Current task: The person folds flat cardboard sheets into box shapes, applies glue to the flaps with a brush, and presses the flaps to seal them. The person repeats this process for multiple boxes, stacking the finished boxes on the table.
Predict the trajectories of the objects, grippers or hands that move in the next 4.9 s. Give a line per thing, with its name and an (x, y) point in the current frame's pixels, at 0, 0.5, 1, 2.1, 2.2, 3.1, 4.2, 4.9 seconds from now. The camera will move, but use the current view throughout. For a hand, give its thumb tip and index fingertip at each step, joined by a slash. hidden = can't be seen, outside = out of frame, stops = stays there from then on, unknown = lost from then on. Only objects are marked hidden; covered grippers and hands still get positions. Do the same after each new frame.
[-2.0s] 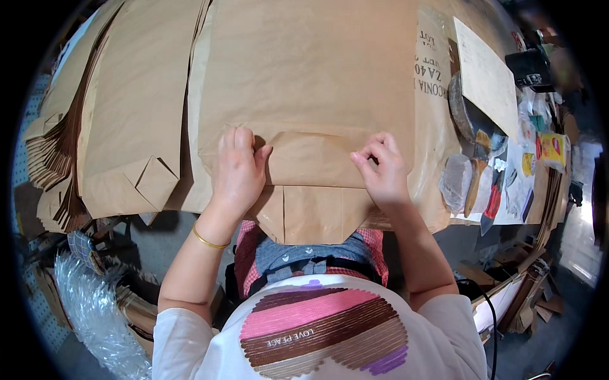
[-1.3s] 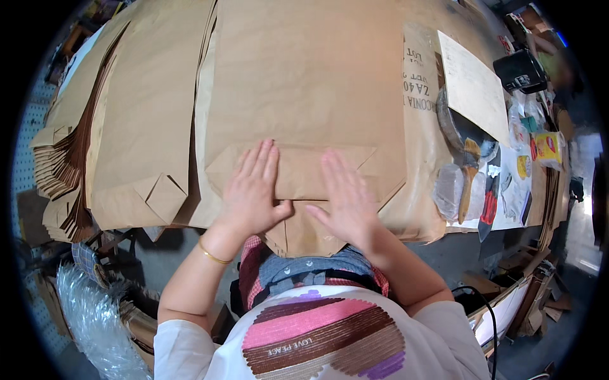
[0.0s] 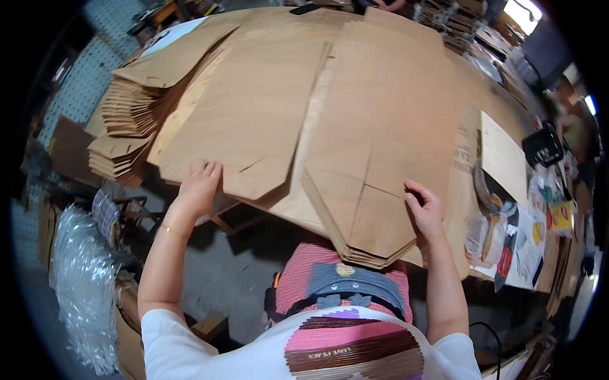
brown paper bag: (249, 114) (265, 100) stops
brown paper bag: (383, 133) (384, 142) (387, 150) (389, 149) (393, 150) (387, 154) (391, 141) (394, 139)
left hand: (212, 181)/(224, 163) (340, 173)/(333, 161) (326, 173)/(327, 173) (366, 173)/(359, 153) (362, 174)/(357, 158) (379, 157)/(372, 152) (338, 196)/(350, 180) (346, 204)/(346, 180)
right hand: (407, 196)/(408, 184) (412, 201)/(422, 190) (423, 201)/(423, 200) (423, 192)/(425, 185) (417, 197)/(420, 188) (394, 210)/(392, 205) (422, 230)/(415, 220) (480, 233)/(479, 217)

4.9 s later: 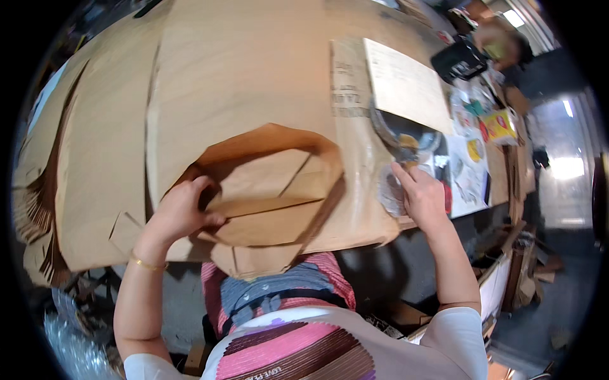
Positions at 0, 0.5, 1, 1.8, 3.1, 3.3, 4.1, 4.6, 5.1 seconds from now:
brown paper bag: (247, 119) (246, 111) (248, 104) (245, 123) (247, 130) (246, 129) (247, 123) (247, 124) (245, 133)
wooden-handled glue brush: (409, 166) (429, 134) (445, 141) (248, 194) (295, 177) (248, 186) (301, 120) (294, 125) (275, 139)
left hand: (218, 219)/(210, 190) (214, 231)/(206, 187) (218, 247)/(207, 181) (234, 240)/(216, 157) (213, 191)/(209, 191) (214, 183)/(207, 178) (219, 180)/(222, 180) (237, 189)/(237, 184) (222, 190)/(205, 161)
right hand: (400, 189)/(392, 172) (421, 130)/(422, 131) (445, 139)/(442, 135) (243, 186)/(244, 194) (292, 170)/(291, 171) (248, 180)/(249, 184) (346, 123)/(326, 112) (314, 129)/(294, 121) (297, 136)/(279, 131)

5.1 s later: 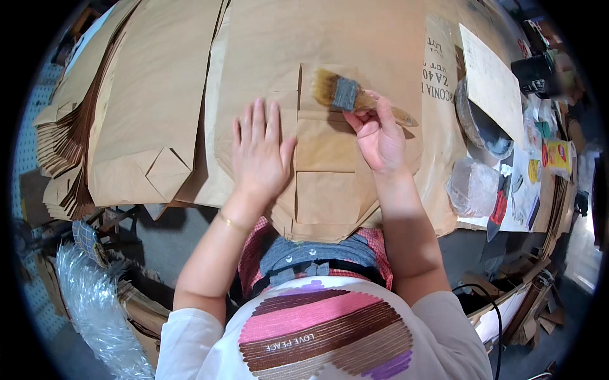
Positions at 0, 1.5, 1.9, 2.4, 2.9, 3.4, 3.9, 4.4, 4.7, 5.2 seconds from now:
brown paper bag: (322, 85) (327, 74) (327, 74) (327, 74) (327, 74) (327, 74) (327, 74) (326, 75) (324, 80) (324, 89)
wooden-handled glue brush: (362, 99) (332, 232) (382, 219) (422, 113) (366, 71) (382, 106) (484, 170) (486, 176) stops
left hand: (290, 141)/(276, 105) (292, 131)/(297, 114) (287, 129)/(294, 113) (286, 136)/(292, 119) (287, 140)/(283, 121) (288, 138)/(280, 127) (272, 129)/(272, 119) (255, 121)/(259, 114) (257, 136)/(264, 124) (261, 184)/(280, 167)
right hand: (387, 102)/(368, 92) (337, 245)/(324, 235) (377, 225)/(375, 216) (416, 109)/(414, 109) (350, 71)/(350, 70) (372, 116)/(371, 99) (466, 188)/(466, 173) (390, 131)/(388, 127) (387, 154)/(386, 147) (401, 202)/(390, 182)

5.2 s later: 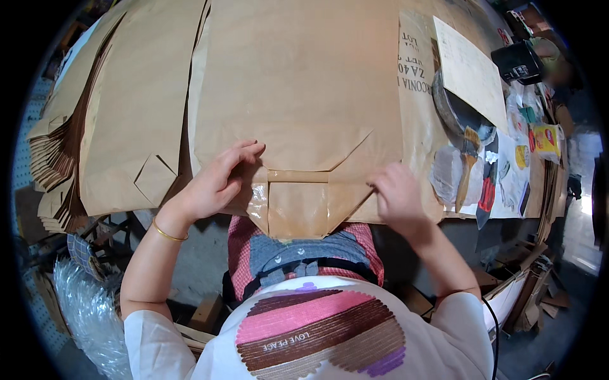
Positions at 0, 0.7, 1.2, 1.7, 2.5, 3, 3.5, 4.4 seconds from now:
brown paper bag: (300, 90) (301, 82) (303, 76) (296, 74) (296, 67) (148, 75) (144, 107) (142, 90)
brown paper bag: hidden (300, 209) (300, 209) (300, 209) (300, 209) (300, 209) (300, 209) (303, 89)
left hand: (243, 185)/(260, 167) (258, 143)/(246, 148) (275, 161)/(266, 136) (283, 149)/(249, 100) (297, 186)/(296, 135) (130, 156)/(129, 129) (132, 199)/(139, 173) (225, 135)/(228, 134)
right hand: (383, 194)/(370, 175) (344, 155)/(352, 157) (333, 158)/(346, 144) unknown

